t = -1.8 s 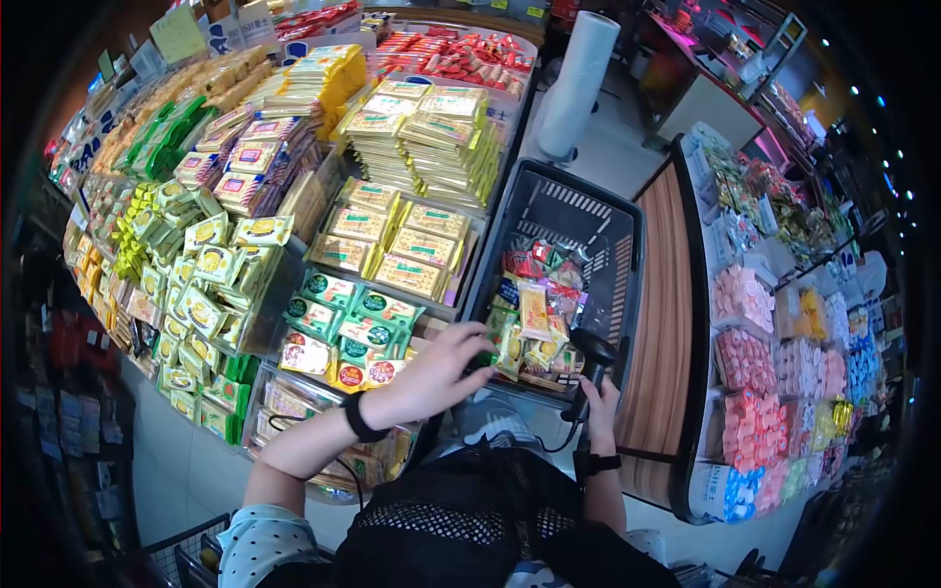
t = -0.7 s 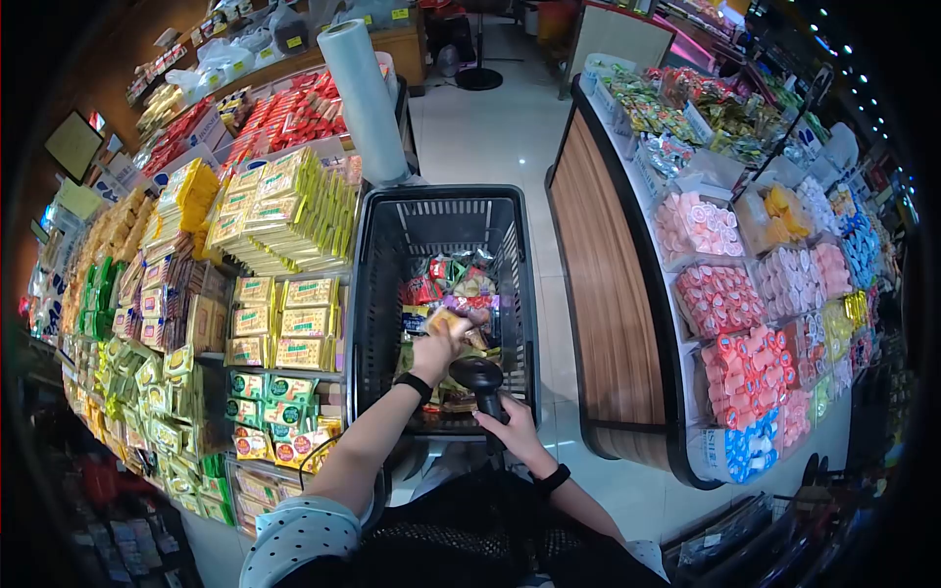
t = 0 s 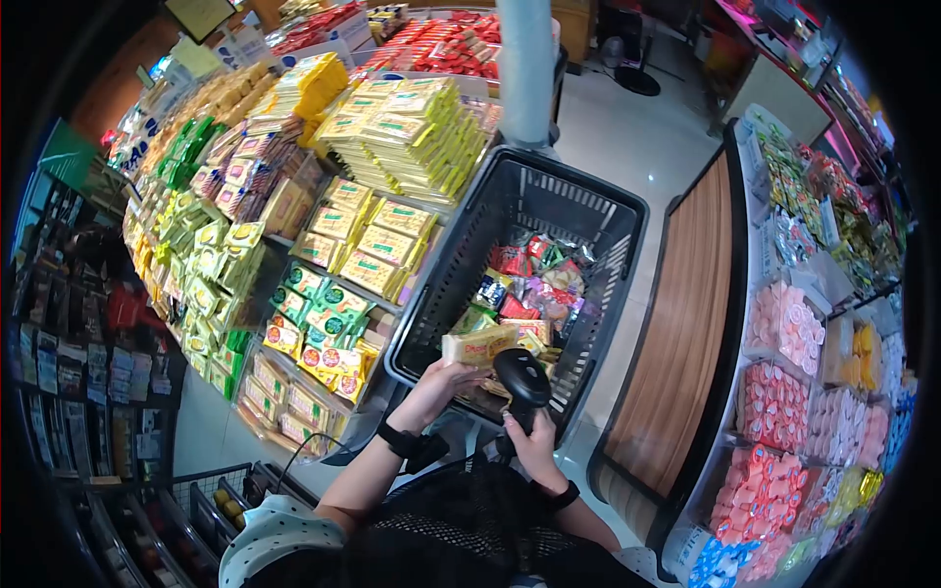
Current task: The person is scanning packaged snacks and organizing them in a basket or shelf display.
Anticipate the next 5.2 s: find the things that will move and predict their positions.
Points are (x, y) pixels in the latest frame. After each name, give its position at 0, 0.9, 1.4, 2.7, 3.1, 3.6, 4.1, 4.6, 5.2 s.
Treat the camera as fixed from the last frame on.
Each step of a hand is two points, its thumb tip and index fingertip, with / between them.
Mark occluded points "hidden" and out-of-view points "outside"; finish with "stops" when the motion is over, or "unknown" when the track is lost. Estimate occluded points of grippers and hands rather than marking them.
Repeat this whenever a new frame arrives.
black handheld barcode scanner: (522, 388) (526, 374) (535, 370) (551, 379) (553, 375) (557, 374) (535, 376) (540, 369) (547, 370)
beige wafer packet: (479, 347) (139, 319) (171, 282) hidden hidden hidden (167, 285) stops
pale yellow-green snack packet: hidden hidden hidden (488, 327) (491, 325) (475, 327) (468, 327) (188, 313) (182, 292)
left hand: (469, 365)/(481, 354) (150, 334)/(137, 313) (180, 293)/(158, 274) (483, 350)/(491, 317) (504, 338)/(487, 315) (440, 305)/(479, 316) (461, 339)/(475, 322) (209, 310)/(181, 304) (209, 292)/(178, 286)
right hand: (508, 412)/(516, 404) (520, 393)/(520, 386) (531, 380)/(523, 378) (549, 394)/(531, 387) (556, 387)/(530, 389) (569, 375)/(534, 375) (528, 393)/(521, 391) (544, 378)/(530, 381) (551, 377)/(530, 373)

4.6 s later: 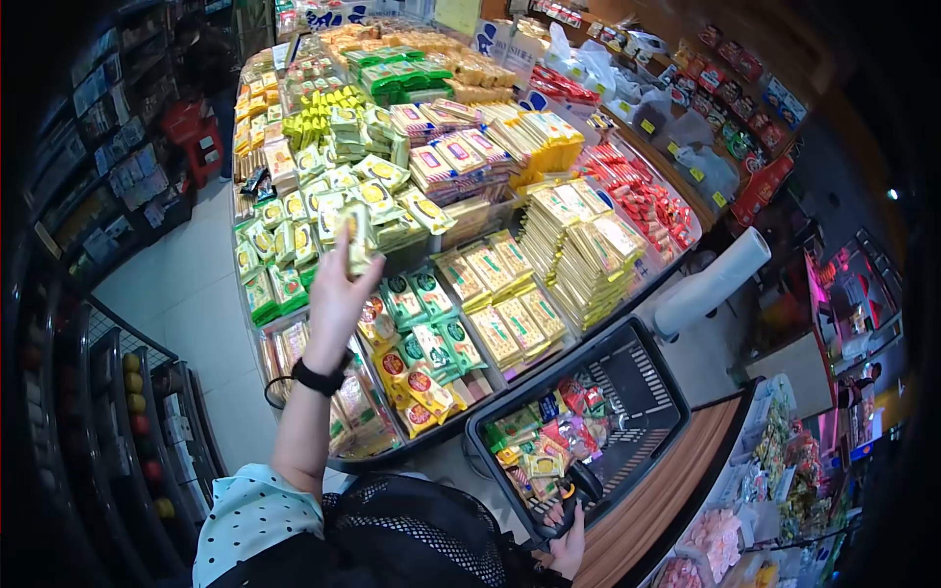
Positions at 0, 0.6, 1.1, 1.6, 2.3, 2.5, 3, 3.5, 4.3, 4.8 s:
pale yellow-green snack packet: (356, 238) (321, 194) (335, 162) (327, 180) (345, 183) stops
pale yellow-green snack packet: (545, 466) (545, 466) (545, 466) (545, 466) (545, 466) (545, 466) (544, 466) (580, 434) (545, 453) (427, 338)
left hand: (382, 258)/(345, 217) (342, 220)/(318, 183) (354, 184)/(333, 157) (342, 191)/(312, 168) (359, 249)/(341, 233) (446, 293)/(438, 274) (532, 482)/(541, 452) (577, 439)/(550, 440) (539, 458)/(525, 460) (445, 361)/(429, 342)
right hand: (579, 499)/(565, 495) (585, 500)/(567, 489) (586, 502)/(568, 491) (583, 497)/(565, 489) (583, 497)/(566, 489) (584, 497)/(568, 493) (587, 504)/(567, 501) (588, 512)/(570, 503) (574, 504)/(558, 518) (585, 503)/(564, 511)

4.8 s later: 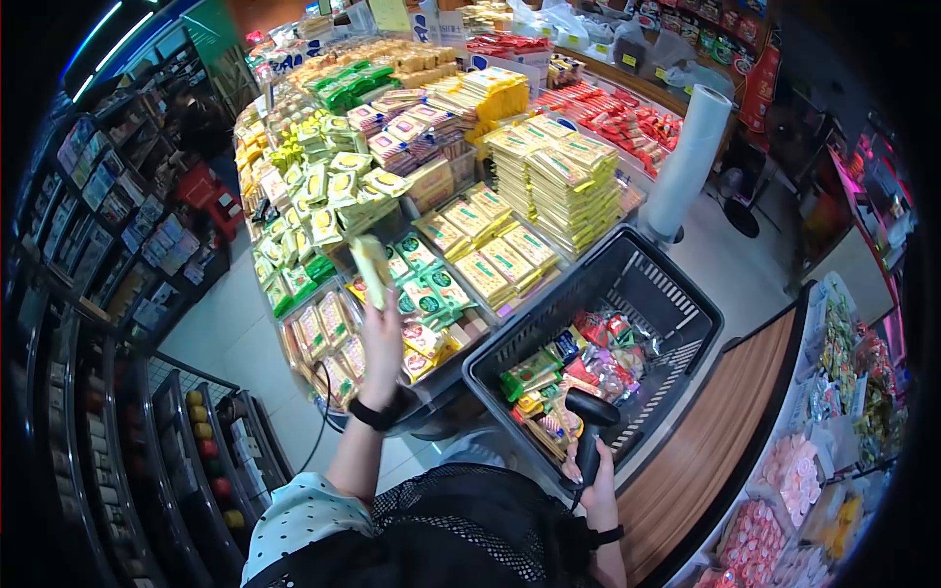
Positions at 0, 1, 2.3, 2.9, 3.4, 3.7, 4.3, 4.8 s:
pale yellow-green snack packet: (372, 270) (304, 222) hidden hidden hidden hidden hidden hidden
green-edged snack packet: (535, 366) (535, 366) (569, 352) (548, 382) (434, 306) (303, 297) (295, 285) (296, 285)
left hand: (392, 287)/(386, 279) (324, 238)/(310, 210) (563, 360)/(549, 350) (551, 369)/(545, 370) (412, 309)/(417, 293) (291, 304)/(292, 291) (287, 292)/(286, 274) (279, 289)/(286, 269)

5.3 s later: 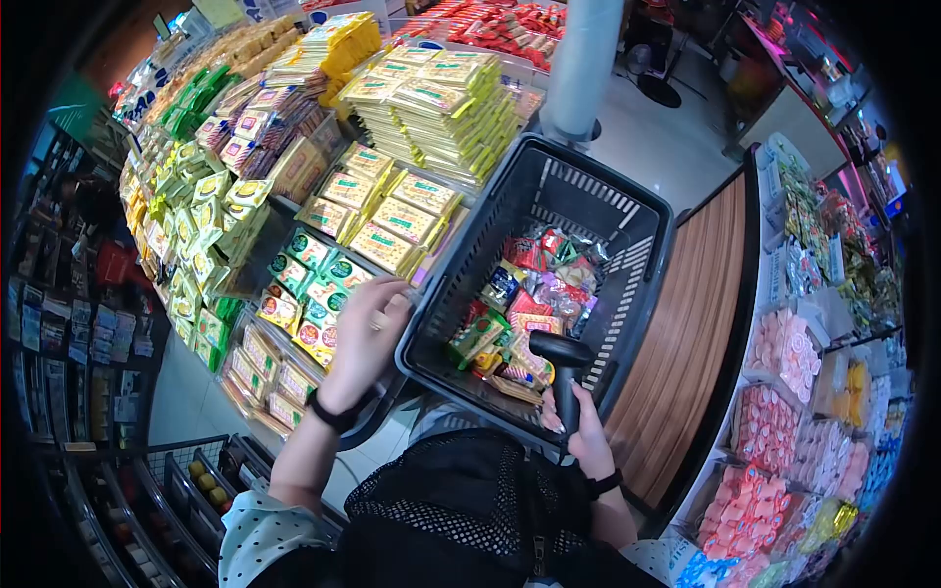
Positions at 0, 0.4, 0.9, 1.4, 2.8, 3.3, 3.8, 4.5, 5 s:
black handheld barcode scanner: (563, 366) (564, 369) (561, 374) (549, 380) (546, 358) (561, 367) (563, 362) (538, 372) (540, 369)
green-edged snack packet: (476, 337) (492, 324) (492, 330) (472, 351) (210, 329) stops
yellow snack packet with red logo: hidden hidden hidden hidden (461, 351) (487, 345) (498, 321) (476, 357) (341, 346)
left hand: (407, 303)/(402, 284) (487, 346)/(476, 331) (488, 318)/(499, 319) (463, 332)/(483, 330) (273, 303)/(269, 271) (481, 346)/(480, 340) (497, 338)/(497, 309) (488, 367)/(477, 326) (340, 359)/(325, 321)
right hand: (574, 378)/(554, 395) (576, 384)/(558, 400) (570, 386)/(555, 404) (561, 392)/(552, 418) (563, 370)/(546, 387) (569, 382)/(551, 403) (568, 375)/(551, 393) (551, 381)/(543, 408) (559, 375)/(546, 400)

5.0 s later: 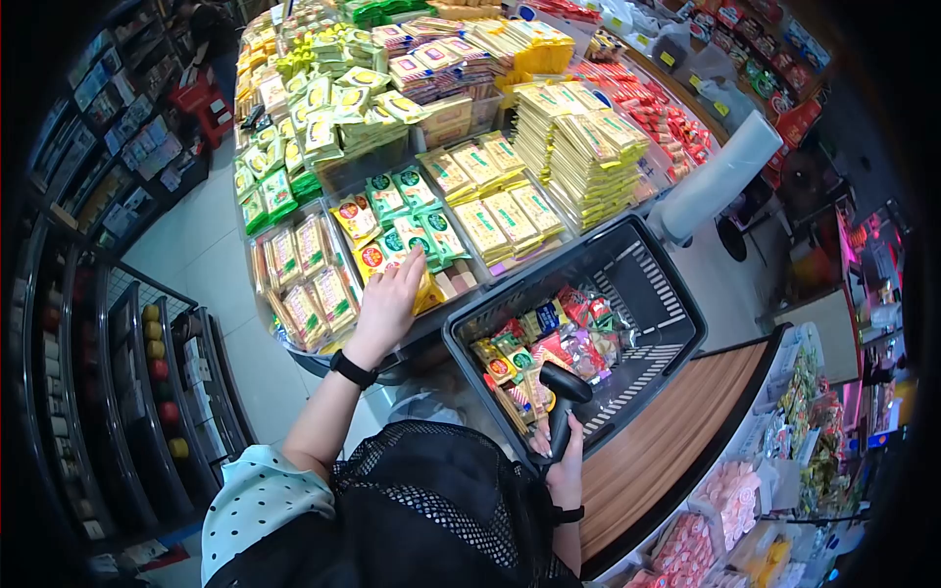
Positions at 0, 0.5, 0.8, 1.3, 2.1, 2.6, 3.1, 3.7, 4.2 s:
black handheld barcode scanner: (563, 397) (566, 398) (566, 398) (566, 398) (574, 400) (584, 403) (590, 421) (590, 417) (579, 420)
yellow snack packet with red logo: (412, 282) (372, 256) (377, 257) (373, 242) stops
left hand: (406, 293)/(421, 252) (373, 276)/(380, 243) (430, 295)/(410, 251) (463, 317)/(467, 274) (337, 496)/outside (439, 114)/(475, 216) (545, 270)/(570, 334) (505, 381)/(508, 381) (515, 369)/(508, 364)

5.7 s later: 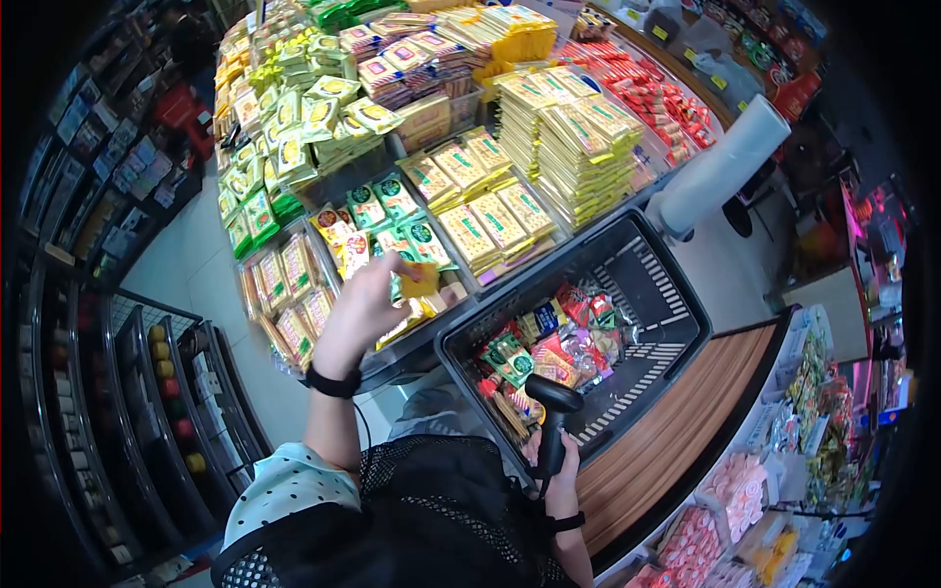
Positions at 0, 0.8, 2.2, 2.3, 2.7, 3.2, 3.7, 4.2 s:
black handheld barcode scanner: (554, 410) (563, 404) (586, 415) (587, 411) (567, 407) stops
yellow snack packet with red logo: (416, 279) (335, 220) stops
clear cracker packet with pink label: hidden hidden (572, 353) (572, 348) (559, 344) (493, 188) (356, 227) (291, 257)
left hand: (406, 297)/(403, 272) (350, 245)/(353, 233) (570, 352)/(555, 348) (570, 345)/(558, 344) (557, 347)/(543, 343) (487, 204)/(498, 209) (351, 245)/(332, 245) (296, 253)/(282, 257)
right hand: (566, 428)/(540, 440) (574, 418)/(553, 423) (586, 430)/(559, 425) (587, 429)/(561, 425) (563, 422)/(546, 426) (576, 424)/(550, 424) stops

